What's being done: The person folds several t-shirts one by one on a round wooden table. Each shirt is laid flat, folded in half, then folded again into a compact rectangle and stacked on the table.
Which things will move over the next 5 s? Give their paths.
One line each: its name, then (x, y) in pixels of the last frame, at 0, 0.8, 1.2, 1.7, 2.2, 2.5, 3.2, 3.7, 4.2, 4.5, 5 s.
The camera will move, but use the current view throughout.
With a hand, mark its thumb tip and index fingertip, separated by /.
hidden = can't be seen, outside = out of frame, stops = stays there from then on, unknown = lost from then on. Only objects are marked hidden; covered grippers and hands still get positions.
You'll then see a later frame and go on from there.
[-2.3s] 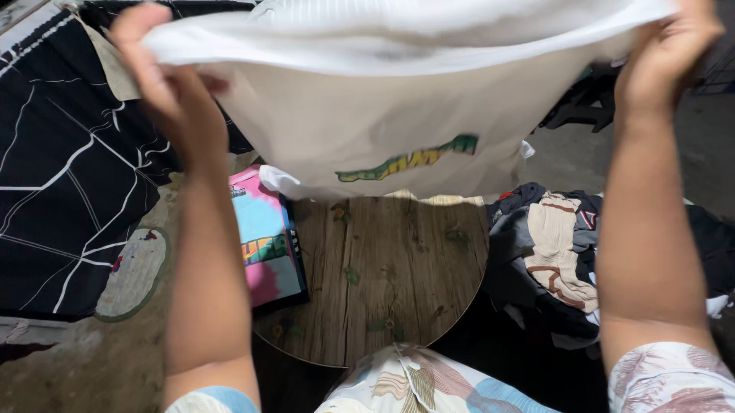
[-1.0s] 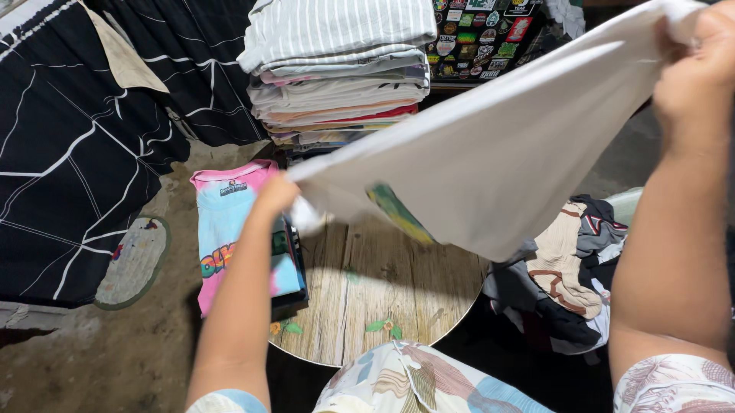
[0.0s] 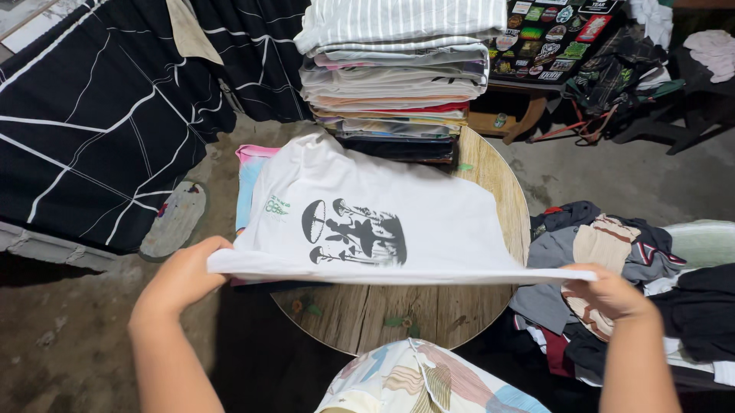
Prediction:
white t-shirt with green and yellow logo: (385, 224) (369, 216) (369, 214) (394, 175) (459, 152) (442, 169) (393, 193) (376, 227) (373, 226) (373, 226) (386, 225)
left hand: (221, 281)/(227, 255) (247, 208)/(246, 211) (250, 226)/(248, 228) (198, 137)/(198, 137) (193, 85)/(201, 93) (222, 84)/(223, 85) (217, 212)/(209, 200) (233, 248)/(228, 247) (229, 249)/(219, 236) (279, 222)/(289, 218) (265, 203)/(277, 195)
right hand: (562, 273)/(547, 269) (498, 254)/(498, 256) (490, 258)/(493, 259) (587, 175)/(584, 172) outside (711, 98)/(705, 99) (548, 239)/(559, 246) (511, 282)/(507, 285) (477, 241)/(482, 238) (366, 207)/(363, 202) (349, 189)/(355, 191)

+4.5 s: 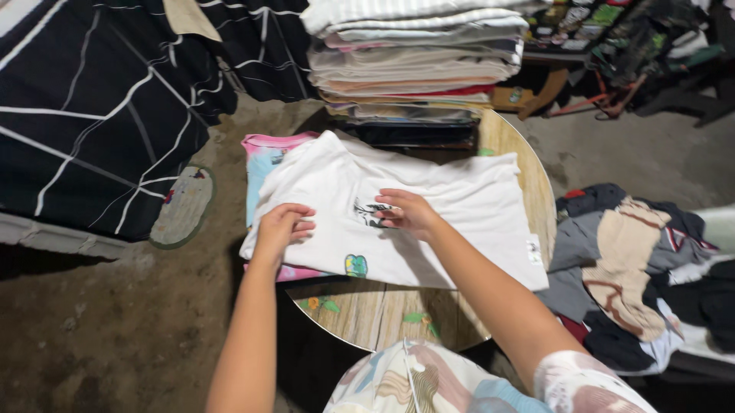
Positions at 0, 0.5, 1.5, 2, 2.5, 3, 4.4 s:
left hand: (296, 215)/(306, 211) (280, 196)/(293, 186) (305, 247)/(284, 208) (290, 228)/(277, 226) (277, 241)/(266, 239) (288, 188)/(279, 187) (316, 150)/(297, 140)
right hand: (386, 199)/(383, 193) (368, 179)/(374, 181) (339, 248)/(345, 228) (364, 234)/(367, 230) (361, 241)/(362, 241) (357, 235)/(356, 239) (515, 175)/(513, 177)

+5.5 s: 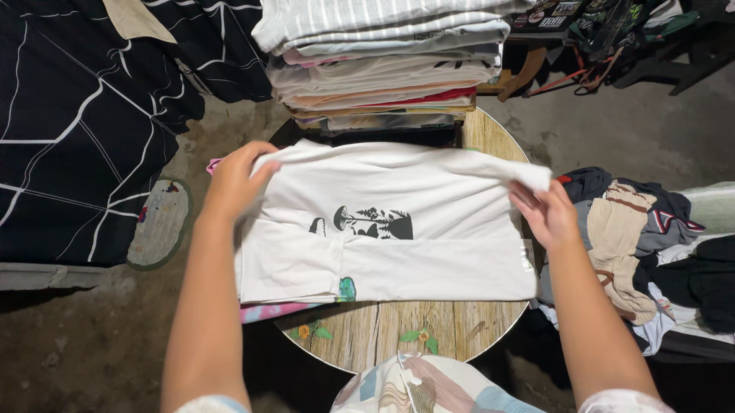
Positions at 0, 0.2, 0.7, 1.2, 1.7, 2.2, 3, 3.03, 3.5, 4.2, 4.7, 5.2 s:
white t-shirt with green and yellow logo: (388, 224) (385, 245) (392, 255) (392, 243) (381, 221) (383, 253) (384, 256) (383, 257) (380, 248) (366, 240) stops
left hand: (274, 168)/(269, 156) (261, 224)/(257, 213) (297, 196)/(272, 191) (284, 171)/(273, 167) (279, 109)/(279, 107) (257, 279)/(257, 276) (259, 245)/(230, 227) (257, 234)/(230, 222) (230, 188)/(223, 193) (201, 192)/(210, 194) (217, 199)/(214, 194) (206, 214)/(207, 198)
right hand: (540, 194)/(537, 180) (541, 226)/(536, 224) (508, 236)/(503, 221) (522, 198)/(515, 185) (531, 192)/(528, 178) (533, 253)/(529, 228) (520, 240)/(526, 242) (518, 236)/(524, 239) (518, 208)/(516, 210) (500, 192)/(504, 199) (498, 202)/(504, 203) (506, 222)/(519, 204)

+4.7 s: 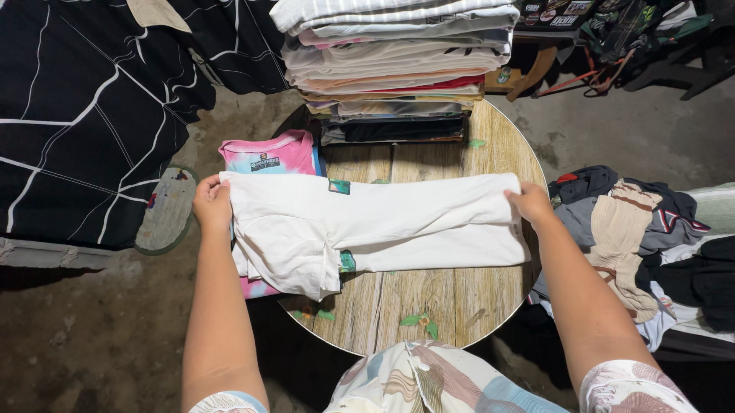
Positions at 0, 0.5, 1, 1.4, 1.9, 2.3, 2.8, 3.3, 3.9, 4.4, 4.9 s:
white t-shirt with green and yellow logo: (373, 226) (376, 226) (378, 230) (381, 231) (380, 232) (385, 229) (384, 226) (386, 225) (376, 224) (381, 226) (412, 230)
left hand: (227, 183)/(224, 178) (217, 196)/(218, 180) (284, 282)/(281, 261) (313, 283)/(303, 272) (253, 295)/(244, 295) (220, 198)/(244, 205) (245, 210)/(247, 212) (243, 210)/(242, 214) (234, 179)/(231, 187) (236, 196)/(223, 178) (255, 214)/(233, 174)
right hand: (504, 193)/(511, 194) (512, 212)/(525, 194) (329, 291)/(338, 270) (339, 273)/(342, 268) (355, 281)/(332, 270) (338, 206)/(335, 195) (334, 216)/(324, 204) (338, 220)/(329, 186) (491, 188)/(514, 179) (509, 192)/(523, 191) (561, 223)/(556, 187)

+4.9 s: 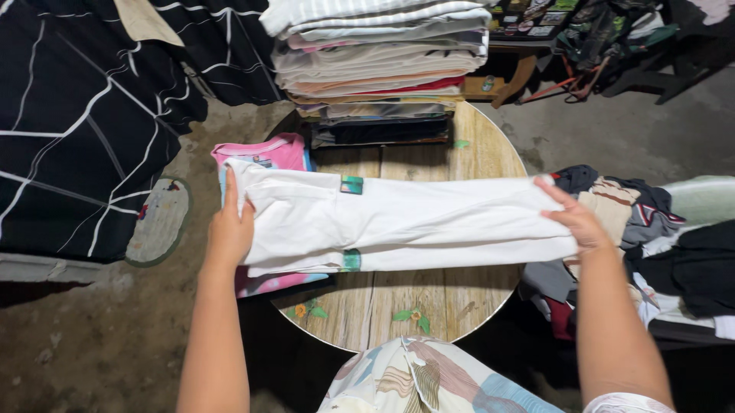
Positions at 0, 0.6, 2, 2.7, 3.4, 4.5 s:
white t-shirt with green and yellow logo: (400, 224) (476, 225) (412, 207) (407, 239) (406, 238) (266, 200)
left hand: (248, 209)/(227, 171) (363, 229)/(361, 212) (356, 201)/(385, 206) (368, 214)/(361, 210) (381, 211)/(365, 208) (237, 220)/(234, 216)
right hand: (541, 216)/(536, 183) (611, 214)/(597, 166) (440, 217)/(426, 200) (442, 253)/(450, 240) (433, 233)/(443, 225) (299, 227)/(303, 192)

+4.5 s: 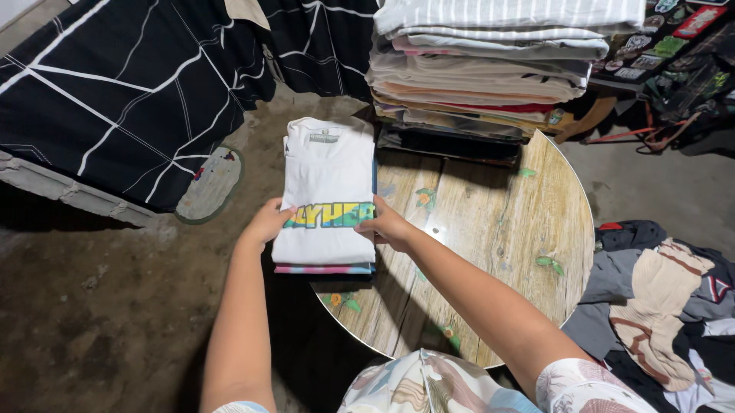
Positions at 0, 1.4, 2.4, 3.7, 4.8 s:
white t-shirt with green and yellow logo: (326, 195) (342, 204) stops
gray polo shirt with striped trim: (605, 281) (605, 281) (603, 291) outside (620, 220)
left hand: (294, 209)/(290, 205) (571, 281)/(574, 278) (601, 282)/(597, 280) outside/(732, 187) (480, 196)/(464, 189)
right hand: (356, 228)/(363, 194) (559, 287)/(555, 283) (662, 282)/(649, 269) (708, 249)/outside outside

